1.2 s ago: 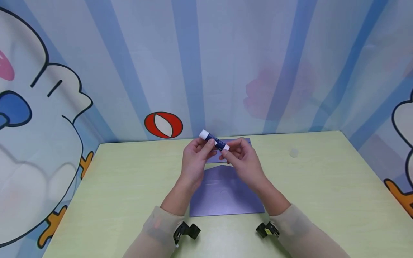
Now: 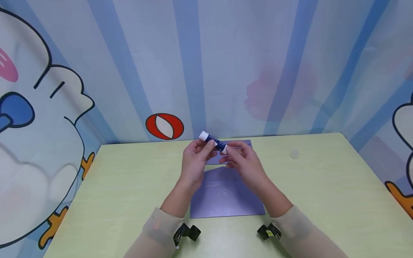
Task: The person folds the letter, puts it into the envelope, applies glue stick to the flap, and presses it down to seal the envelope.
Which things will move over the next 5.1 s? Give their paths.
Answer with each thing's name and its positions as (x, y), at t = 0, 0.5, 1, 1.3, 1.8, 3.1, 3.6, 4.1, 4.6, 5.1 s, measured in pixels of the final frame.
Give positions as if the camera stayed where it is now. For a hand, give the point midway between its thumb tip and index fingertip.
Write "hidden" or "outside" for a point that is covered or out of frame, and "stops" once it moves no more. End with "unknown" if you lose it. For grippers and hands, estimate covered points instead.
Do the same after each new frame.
dark blue and white glue stick: (214, 143) (216, 144) (209, 140) (205, 140) (198, 145) (199, 158) (202, 156) (206, 156) (209, 158) (212, 161)
translucent white glue stick cap: (295, 154) (295, 154) (295, 154) (295, 154) hidden (291, 151) (264, 145) (239, 149) (230, 155) (227, 158)
left hand: (212, 139) (213, 140) (207, 136) (204, 135) (199, 140) (203, 156) (205, 155) (210, 154) (213, 157) (215, 159)
right hand: (224, 145) (225, 147) (228, 144) (244, 142) (275, 139) (280, 148) (257, 142) (236, 148) (228, 153) (224, 156)

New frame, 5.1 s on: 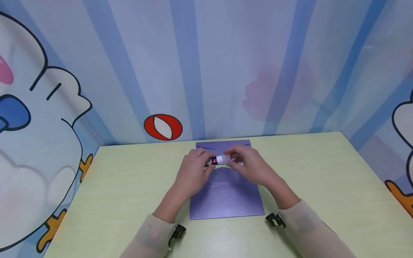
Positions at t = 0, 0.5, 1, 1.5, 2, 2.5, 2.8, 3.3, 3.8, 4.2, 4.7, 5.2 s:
dark blue and white glue stick: (211, 161) (213, 162) (215, 162) (216, 163) (216, 164) (208, 156) (208, 155) (212, 157) (218, 159) (218, 159) (229, 155) (259, 149)
translucent white glue stick cap: (226, 159) (223, 161) (224, 161) (224, 162) (224, 162) (215, 150) (208, 147) (205, 148) (208, 154) (209, 153) (219, 150) (249, 144)
left hand: (214, 160) (215, 161) (217, 161) (217, 161) (217, 162) (212, 155) (209, 150) (210, 152) (215, 156) (214, 156) (212, 152) (201, 152)
right hand: (224, 157) (221, 158) (223, 159) (225, 160) (226, 159) (225, 151) (221, 154) (217, 158) (215, 160) (216, 159) (226, 156) (253, 150)

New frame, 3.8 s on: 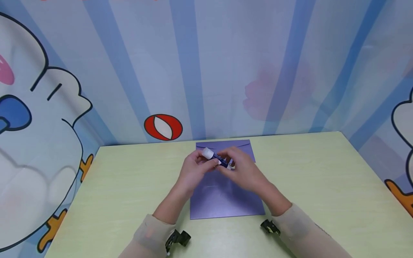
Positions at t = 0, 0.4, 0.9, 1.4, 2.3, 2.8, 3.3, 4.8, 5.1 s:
dark blue and white glue stick: (217, 159) (218, 159) (229, 155) (259, 149) (299, 151) (300, 153) (300, 153) (301, 150) (301, 150)
translucent white glue stick cap: (208, 153) (209, 153) (219, 149) (249, 144) (289, 147) stops
left hand: (214, 156) (214, 156) (212, 152) (201, 152) (185, 161) stops
right hand: (215, 160) (216, 159) (226, 155) (252, 149) (289, 150) (292, 153) (292, 153) (292, 147) (292, 147)

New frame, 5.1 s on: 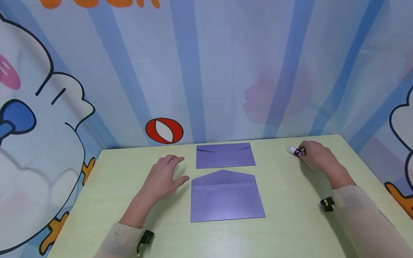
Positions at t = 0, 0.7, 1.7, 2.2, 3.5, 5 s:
left hand: (187, 165) (190, 164) (200, 175) (200, 175) (205, 186) (219, 199)
right hand: (292, 150) (278, 147) (241, 171) (243, 170) (241, 183) (234, 197)

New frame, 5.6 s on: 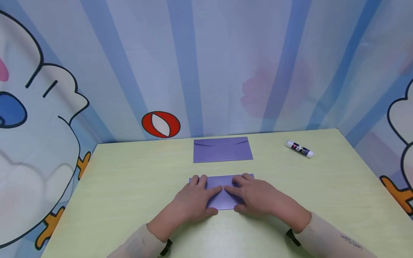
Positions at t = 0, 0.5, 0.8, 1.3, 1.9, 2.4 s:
purple envelope: (224, 192) (223, 192) (223, 192) (224, 183) (225, 177) hidden
left hand: (218, 194) (206, 193) (201, 193) (202, 183) (202, 178) unknown
right hand: (228, 192) (238, 190) (241, 189) (243, 180) (242, 175) unknown

